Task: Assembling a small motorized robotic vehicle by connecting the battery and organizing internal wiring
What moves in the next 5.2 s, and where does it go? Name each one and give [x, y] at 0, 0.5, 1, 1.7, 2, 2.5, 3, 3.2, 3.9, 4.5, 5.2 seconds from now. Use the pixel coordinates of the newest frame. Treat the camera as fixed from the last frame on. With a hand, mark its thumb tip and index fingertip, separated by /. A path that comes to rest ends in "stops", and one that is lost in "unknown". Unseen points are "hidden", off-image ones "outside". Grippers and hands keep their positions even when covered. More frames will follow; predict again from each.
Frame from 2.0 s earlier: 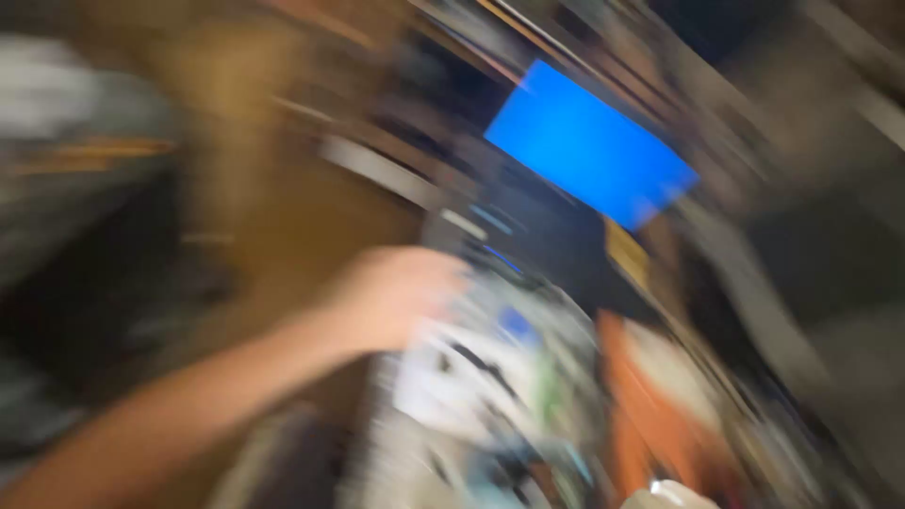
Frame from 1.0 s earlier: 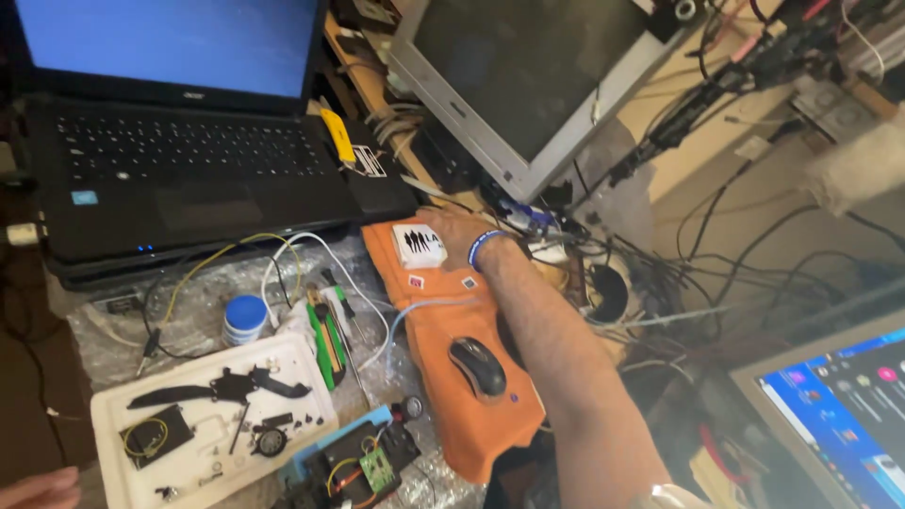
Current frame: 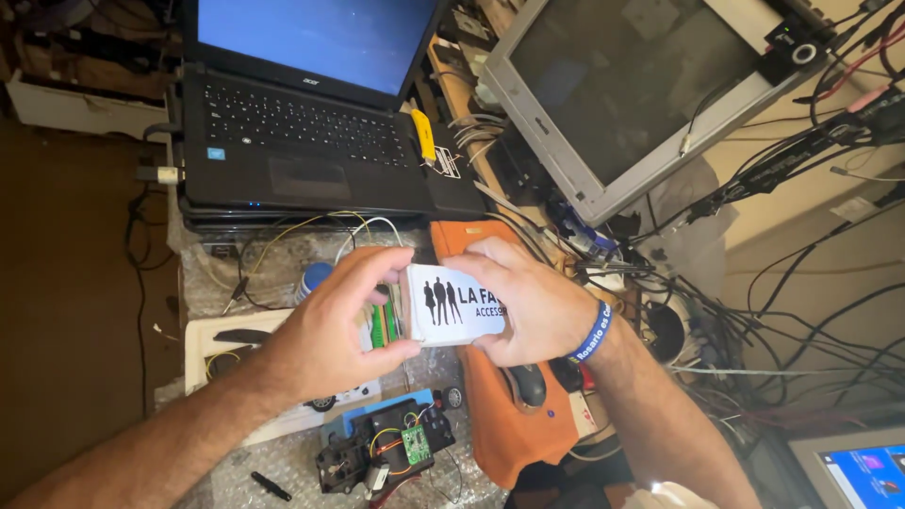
white LA FACHIA box sleeve: [460, 305] [413, 323] [436, 393] [463, 425] [479, 421] [520, 254] [514, 276] [514, 281] [521, 293] stops
white inner box tray of USB drives: hidden hidden [355, 341] [365, 373] [369, 374] [345, 348] [394, 308] [411, 286] [467, 241] [472, 245] [486, 256]
red USB stick with white label: hidden hidden hidden hidden hidden [432, 318] [432, 318] [432, 318] [487, 260] [522, 224] [433, 406]
left hand: [411, 353]/[408, 257] [373, 363]/[370, 245] [381, 447]/[372, 260] [342, 439]/[358, 316] [320, 373]/[351, 338] [261, 332]/[285, 286] [332, 286]/[350, 257] [360, 267]/[372, 240] [446, 223]/[446, 207] [452, 230]/[446, 222] [459, 258]/[440, 255]
right hand: [475, 338]/[442, 264] [485, 388]/[462, 286] [485, 435]/[492, 323] [488, 409]/[492, 358] [514, 411]/[513, 369] [548, 281]/[545, 244] [515, 299]/[514, 271] [516, 306]/[513, 276] [494, 256]/[484, 235] [527, 240]/[526, 235] [475, 448]/[485, 405]

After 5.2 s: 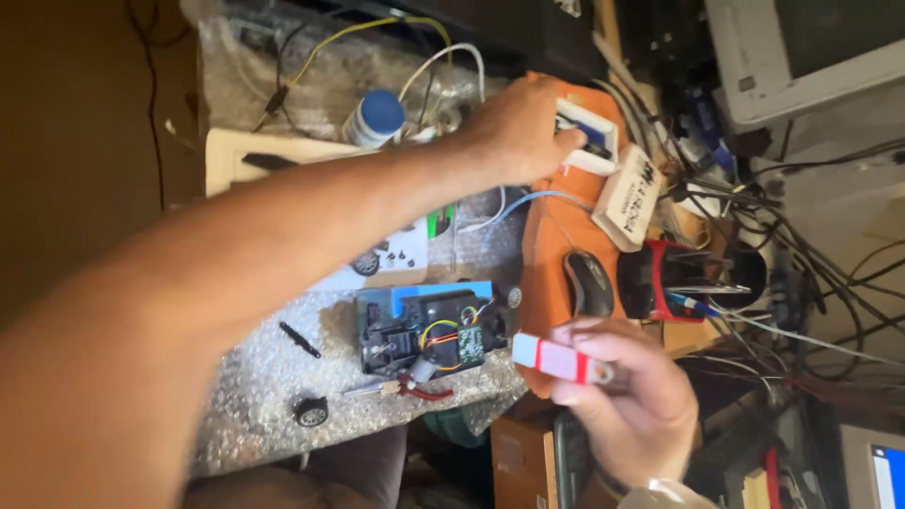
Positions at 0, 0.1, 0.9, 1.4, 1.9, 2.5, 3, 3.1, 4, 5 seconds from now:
red USB stick with white label: [568, 363] [495, 371] [360, 338] [354, 337] [362, 337] [360, 335] [349, 322] [347, 321] [350, 320] [342, 320]
pale grey USB cap: [525, 349] [471, 364] [384, 346] [381, 346] [383, 344] [384, 341] [377, 336] [377, 335] stops
black toy car chassis with wiring: [431, 334] [431, 334] [421, 332] [422, 331] [421, 329] stops
left hand: [574, 133]/[544, 122] [517, 193]/[495, 191] [371, 397]/[373, 311] [368, 391]/[376, 332] [370, 388]/[377, 330] [363, 380]/[375, 335] [370, 381]/[375, 334] [370, 381]/[375, 334] [373, 377]/[369, 337] [378, 384]/[373, 335]
right hand: [560, 392]/[585, 343] [498, 402]/[523, 349] [402, 383]/[421, 335] [399, 382]/[419, 335] [401, 384]/[423, 337] [406, 375]/[419, 344] [403, 361]/[409, 333] [401, 360]/[408, 331] [392, 360]/[402, 334] [402, 356]/[391, 327]

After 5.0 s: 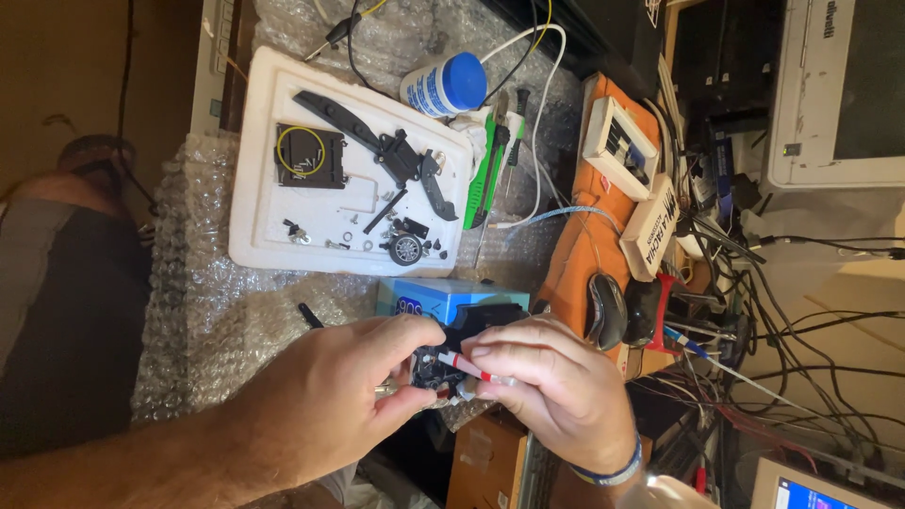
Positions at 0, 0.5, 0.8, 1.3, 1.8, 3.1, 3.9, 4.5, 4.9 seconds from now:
red USB stick with white label: [474, 369] [480, 369] [482, 367] [490, 371] [496, 370] [488, 378] [472, 375] [486, 375] [486, 377]
pale grey USB cap: [444, 358] [457, 365] [465, 364] [456, 369] [456, 368] [453, 369] [444, 366] stops
left hand: [424, 403]/[434, 352] [425, 405]/[435, 350] [427, 405]/[436, 351] [427, 406]/[437, 354] [432, 403]/[443, 362] [429, 398]/[436, 371] [429, 398]/[440, 366] [433, 398]/[448, 353] [434, 402]/[453, 356]
right hand: [479, 389]/[473, 355] [497, 387]/[490, 374] [498, 397]/[489, 387] [479, 398]/[469, 369] [471, 390]/[461, 367] [462, 388]/[460, 371] [458, 395]/[451, 377] [481, 405]/[494, 337] [515, 399]/[518, 345]

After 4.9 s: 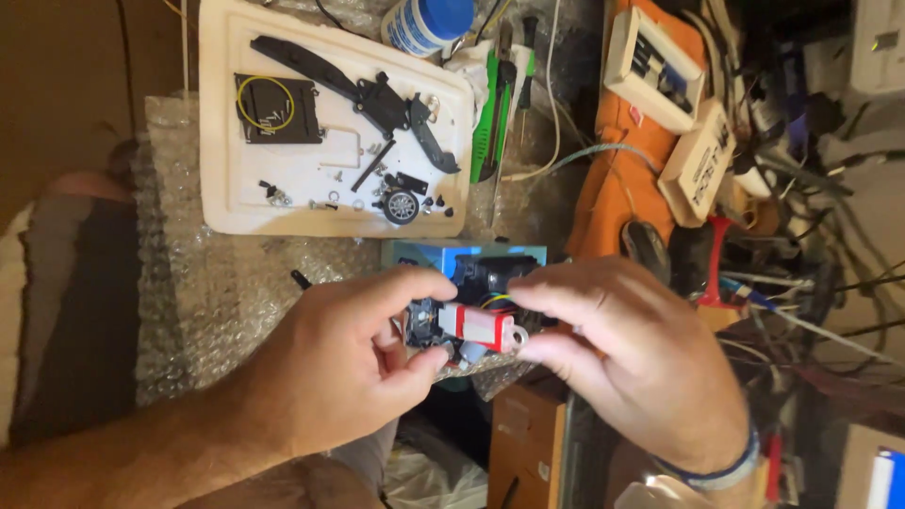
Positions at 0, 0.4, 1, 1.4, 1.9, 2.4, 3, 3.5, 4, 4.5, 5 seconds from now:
red USB stick with white label: [484, 328] [483, 327] [471, 330] [480, 333] [621, 349] [557, 444] [534, 421] [557, 416] [510, 347] [491, 332] [477, 327]
black toy car chassis with wiring: [471, 298] [472, 297] [467, 298] [471, 299] [478, 309] [502, 317] [507, 313] [507, 311] [495, 309] [477, 302] [475, 298]
left hand: [435, 360]/[451, 308] [439, 350]/[456, 307] [423, 343]/[441, 311] [432, 346]/[449, 313] [439, 358]/[450, 311] [469, 360]/[467, 308] [445, 328]/[464, 306] [460, 341]/[468, 301] [453, 357]/[461, 284] [443, 362]/[459, 308] [436, 352]/[450, 320]
right hand: [519, 351]/[518, 289] [497, 379]/[507, 313] [473, 361]/[480, 310] [475, 363]/[486, 317] [599, 375]/[630, 328] [551, 440]/[556, 432] [550, 426]/[566, 448] [561, 404]/[570, 419] [513, 376]/[531, 326] [489, 357]/[505, 307] [471, 347]/[484, 306]

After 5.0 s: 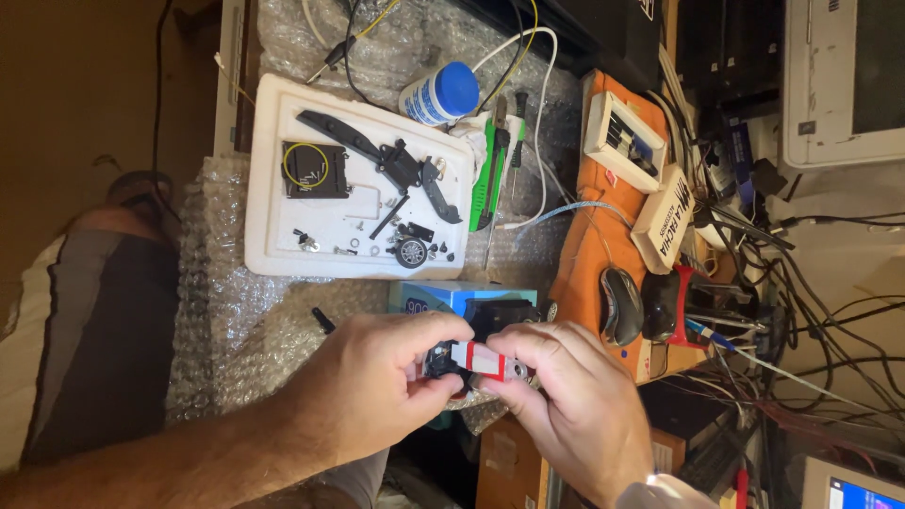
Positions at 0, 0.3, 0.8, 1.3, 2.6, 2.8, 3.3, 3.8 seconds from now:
black toy wheel with silver rim: hidden hidden [347, 407] [347, 407] [347, 407] [347, 407] [347, 407] [344, 429]
left hand: [450, 383]/[464, 354] [451, 392]/[474, 337] [368, 417]/[378, 374] [336, 428]/[344, 397] [368, 349]/[377, 331] [414, 352]/[422, 326] [337, 399]/[342, 383] [334, 444]/[342, 417]
right hand: [484, 378]/[495, 342] [491, 411]/[515, 332] outside/[524, 473] outside/[471, 472] [426, 479]/[425, 441] [423, 480]/[421, 441] [371, 453]/[388, 409] [366, 435]/[368, 422]

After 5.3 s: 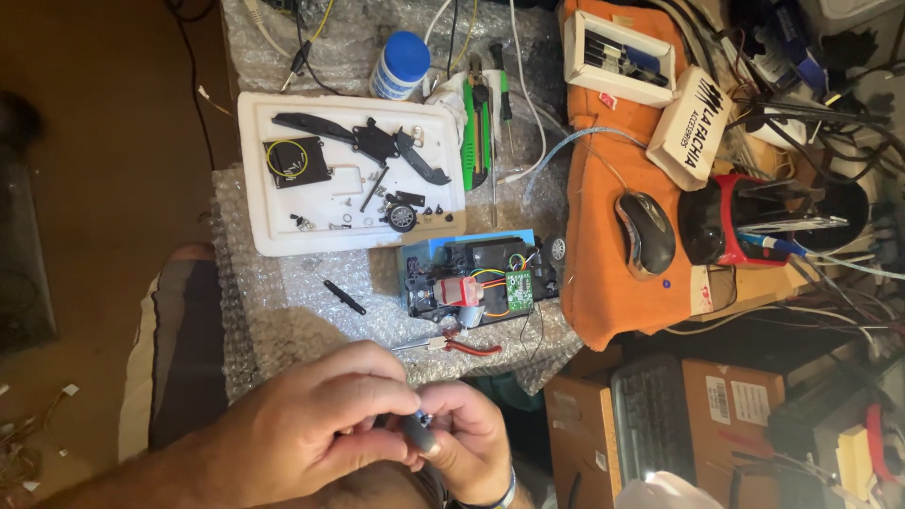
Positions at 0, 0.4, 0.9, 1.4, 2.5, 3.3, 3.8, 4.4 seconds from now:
black toy wheel with silver rim: [417, 431] [407, 397] [434, 348] [432, 341] [441, 327] stops
left hand: [408, 458]/[417, 412] [403, 407]/[400, 393] [380, 316]/[384, 321] [399, 305]/[384, 327] [404, 301]/[392, 328] [404, 298]/[392, 325] [405, 299]/[393, 327] [407, 309]/[396, 337]
right hand: [421, 442]/[413, 411] [411, 416]/[424, 385] [439, 344]/[438, 343] [443, 334]/[438, 333] [445, 334]/[441, 326] [454, 334]/[451, 329] [446, 329]/[449, 322] [455, 341]/[479, 331]

